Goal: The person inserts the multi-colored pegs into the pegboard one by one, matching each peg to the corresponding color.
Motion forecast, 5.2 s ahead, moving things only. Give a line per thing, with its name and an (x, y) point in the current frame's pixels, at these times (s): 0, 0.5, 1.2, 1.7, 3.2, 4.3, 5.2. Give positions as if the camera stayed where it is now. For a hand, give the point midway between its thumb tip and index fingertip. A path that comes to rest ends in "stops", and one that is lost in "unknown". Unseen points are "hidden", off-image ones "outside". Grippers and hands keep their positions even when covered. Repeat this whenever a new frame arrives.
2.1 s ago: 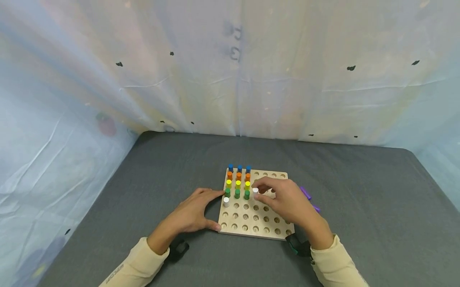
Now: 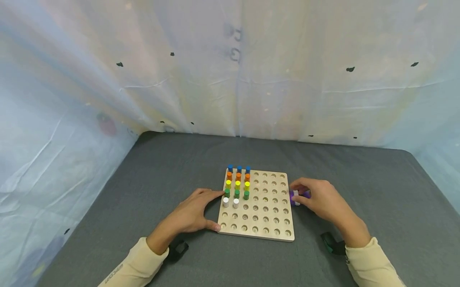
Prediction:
white peg: (296, 198) (297, 197) (301, 197) (302, 197) (297, 196) (288, 196) (250, 199)
right hand: (289, 195) (293, 199) (298, 197) (299, 198) (292, 197) (284, 196) (246, 201)

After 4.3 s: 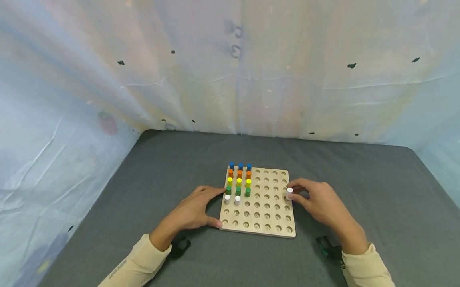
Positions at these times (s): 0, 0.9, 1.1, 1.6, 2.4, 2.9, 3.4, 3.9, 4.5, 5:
white peg: (289, 193) (251, 196) (248, 199) stops
purple peg: hidden (318, 203) (318, 203) (318, 203) (318, 203) (318, 203) (318, 203) (316, 203) (313, 202) (310, 194)
right hand: (286, 193) (247, 199) (244, 201) (244, 202) (246, 203) (286, 199) (312, 200) (311, 206) (307, 203) (307, 194)

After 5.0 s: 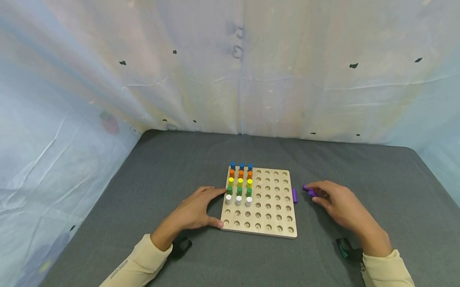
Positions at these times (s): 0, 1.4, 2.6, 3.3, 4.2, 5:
purple peg: (312, 194) (290, 192) (241, 201) (232, 204) (227, 209) (228, 210)
right hand: (308, 194) (286, 193) (236, 204) (226, 207) (222, 212) (285, 194)

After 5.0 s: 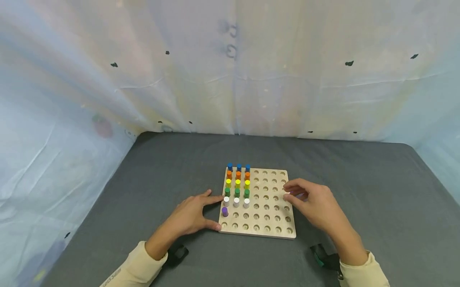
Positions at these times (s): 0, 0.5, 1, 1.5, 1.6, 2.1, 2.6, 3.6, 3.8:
purple peg: (309, 190) (309, 190) (309, 196) (309, 196) (308, 196) (303, 190) (301, 190) (260, 198) (250, 202)
right hand: (282, 194) (300, 190) (299, 196) (301, 197) (300, 197) (299, 191) (297, 192) (255, 200) (246, 204)

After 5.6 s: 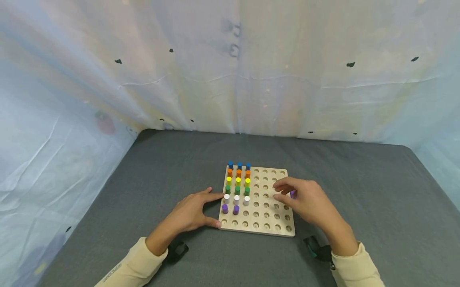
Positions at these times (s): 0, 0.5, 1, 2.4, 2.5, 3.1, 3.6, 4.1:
purple peg: (293, 195) (292, 195) (296, 194) (296, 192) (296, 191) (297, 188) (270, 197) (248, 209)
right hand: (271, 196) (289, 196) (294, 195) (293, 193) (293, 192) (292, 190) (267, 199) (244, 212)

